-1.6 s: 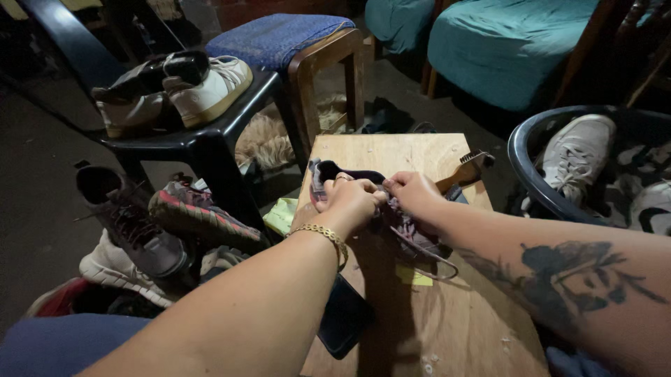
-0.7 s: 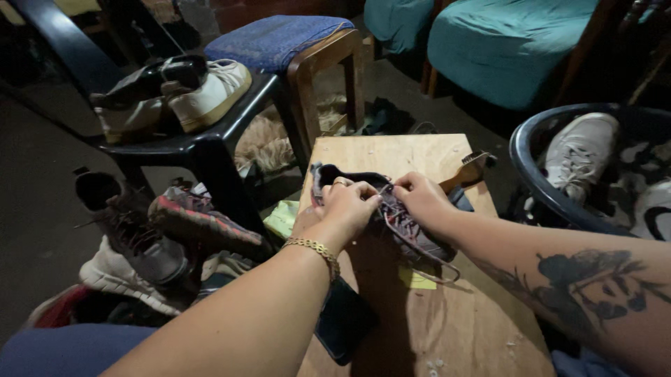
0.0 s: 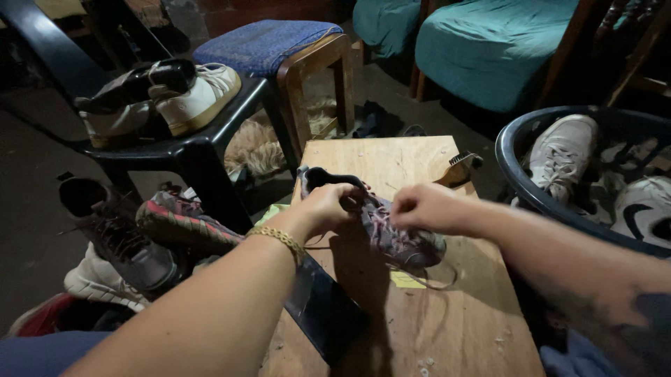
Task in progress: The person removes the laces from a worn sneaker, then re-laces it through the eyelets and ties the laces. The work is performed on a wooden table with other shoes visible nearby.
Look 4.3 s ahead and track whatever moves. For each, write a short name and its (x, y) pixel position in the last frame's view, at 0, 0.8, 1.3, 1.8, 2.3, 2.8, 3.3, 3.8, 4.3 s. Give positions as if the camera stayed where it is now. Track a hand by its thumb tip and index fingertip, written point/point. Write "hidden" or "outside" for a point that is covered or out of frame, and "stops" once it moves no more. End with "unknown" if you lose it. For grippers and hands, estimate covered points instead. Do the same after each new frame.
left hand: (358, 219)/(364, 203) (362, 221)/(350, 202) (352, 227)/(363, 216) (331, 213)/(340, 202) (328, 224)/(338, 206) (320, 216)/(338, 200) (331, 211)/(342, 204) (331, 217)/(341, 203) (329, 209)/(342, 198)
right hand: (397, 226)/(395, 223) (386, 217)/(373, 207) (383, 216)/(382, 208) (385, 214)/(391, 209) (389, 203)/(395, 204) (380, 203)/(382, 201) (371, 208)/(364, 201) (368, 212)/(359, 199) (420, 180)/(427, 170)

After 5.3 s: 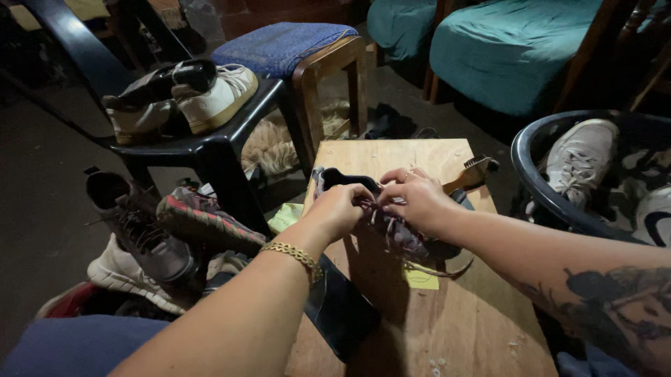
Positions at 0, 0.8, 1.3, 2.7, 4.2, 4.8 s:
left hand: (361, 211)/(369, 203) (356, 209)/(374, 198) (364, 211)/(378, 197) (375, 218)/(381, 208) (371, 217)/(386, 205) (363, 216)/(379, 208)
right hand: (386, 211)/(381, 207) (389, 200)/(384, 197) (388, 203)/(387, 201) (387, 200)/(384, 199) (395, 196)/(396, 197) (390, 203)/(391, 200)

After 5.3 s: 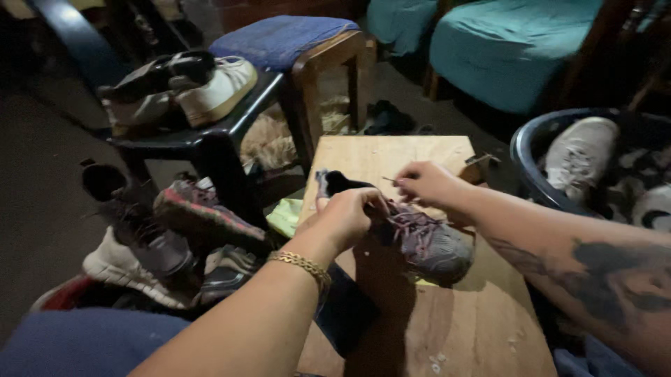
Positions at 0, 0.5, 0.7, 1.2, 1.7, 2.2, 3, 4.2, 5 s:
worn grey and pink sneaker: (396, 228) (392, 229) (394, 232) (390, 232) (388, 230) (391, 232) (390, 230) (385, 230) (382, 232)
pink shoelace: (408, 223) (402, 225) (401, 228) (399, 240) (402, 240) (403, 239) (400, 238) (384, 218) (388, 221)
left hand: (366, 216)/(385, 213) (374, 218)/(362, 200) (375, 220)/(364, 204) (374, 224)/(376, 212) (373, 219)/(372, 212) (367, 220)/(378, 214) (372, 214)/(371, 204) (372, 216)/(371, 205) (380, 218)/(379, 206)
right hand: (398, 183)/(396, 187) (402, 207)/(395, 196) (395, 208)/(386, 208) (384, 214)/(382, 218) (390, 216)/(383, 216) (385, 212)/(379, 215) (382, 210)/(378, 220) (382, 221)/(387, 214) (382, 224)/(386, 216)

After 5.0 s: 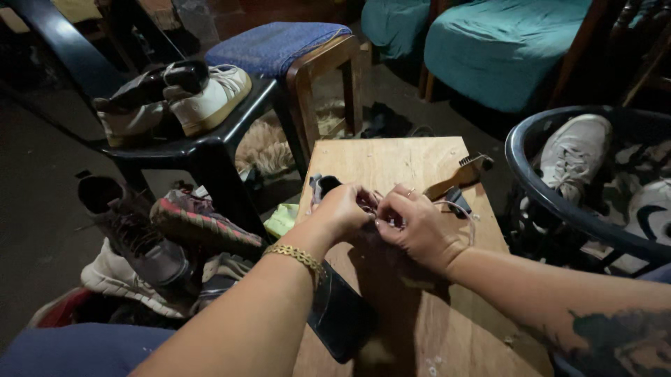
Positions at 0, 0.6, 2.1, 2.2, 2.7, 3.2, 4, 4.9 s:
worn grey and pink sneaker: (381, 230) (395, 224) (397, 219) (392, 222) (385, 224) (384, 217) (388, 221) (379, 222)
pink shoelace: (386, 220) (411, 221) (409, 214) (403, 224) (394, 223) (399, 216) (406, 215) (407, 216)
left hand: (378, 216)/(377, 205) (367, 221)/(380, 204) (408, 208)/(405, 191) (389, 166)/(383, 151) (366, 200)/(367, 183) (348, 217)/(362, 212) (366, 225)/(375, 214) (367, 229)/(368, 213)
right hand: (380, 223)/(384, 215) (424, 149)/(415, 149) (430, 83)/(419, 63) (432, 94)/(419, 70) (405, 218)/(395, 207) (420, 209)/(431, 212) (461, 174)/(456, 155) (435, 161)/(441, 142)

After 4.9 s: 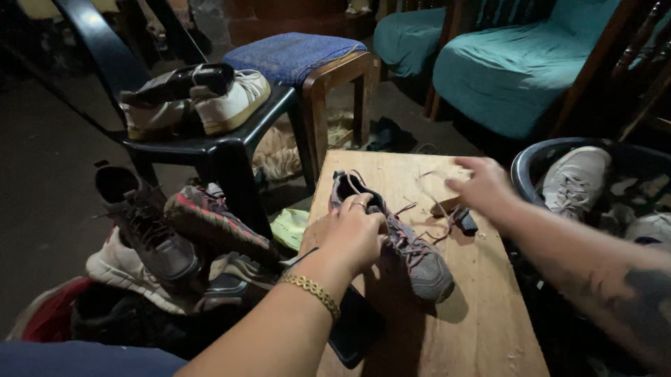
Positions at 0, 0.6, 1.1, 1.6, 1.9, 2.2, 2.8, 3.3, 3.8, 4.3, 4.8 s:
left hand: (382, 244)/(384, 229) (380, 250)/(379, 221) (379, 242)/(373, 233) (378, 243)/(372, 227) (377, 240)/(371, 222) (385, 238)/(381, 219) (382, 244)/(373, 216) (378, 239)/(376, 212) (385, 241)/(375, 214) (381, 244)/(368, 212) (383, 242)/(376, 212)
right hand: (449, 182)/(457, 164) (413, 225)/(411, 224) (409, 236)/(413, 248) (402, 244)/(413, 242) (425, 248)/(419, 253) (403, 241)/(420, 248) (418, 213)/(431, 237) (420, 240)/(428, 238) (490, 230)/(502, 237) (428, 227)/(424, 217) (522, 201)/(514, 207)

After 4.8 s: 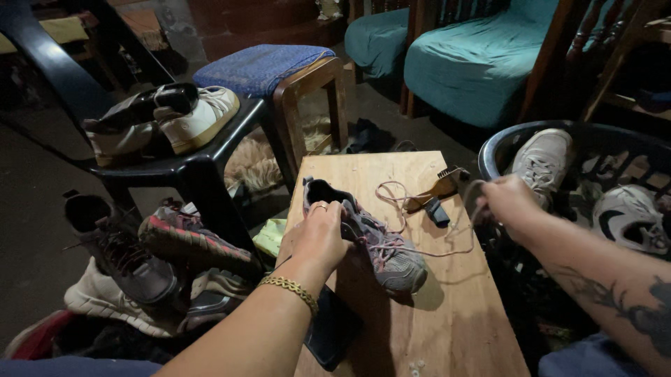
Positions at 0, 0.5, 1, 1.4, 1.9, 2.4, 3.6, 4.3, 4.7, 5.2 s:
pink shoelace: (393, 241) (392, 222) (387, 233) (389, 205) (383, 235) (380, 228) (394, 228) (380, 223) (398, 227) (382, 222)
left hand: (349, 244)/(340, 216) (389, 240)/(373, 215) (341, 186)/(335, 182) (368, 235)/(357, 207) (356, 263)/(356, 228) (363, 248)/(368, 222) (324, 227)/(343, 213) (360, 242)/(362, 227) (352, 240)/(353, 233) (349, 243)/(365, 235)
right hand: (482, 189)/(476, 196) (381, 148)/(375, 134) (386, 178)/(386, 158) (389, 253)/(382, 238) (400, 236)/(402, 236) (396, 235)/(386, 223) (427, 226)/(425, 226) (384, 244)/(383, 238) (459, 209)/(464, 210) (384, 250)/(379, 241)

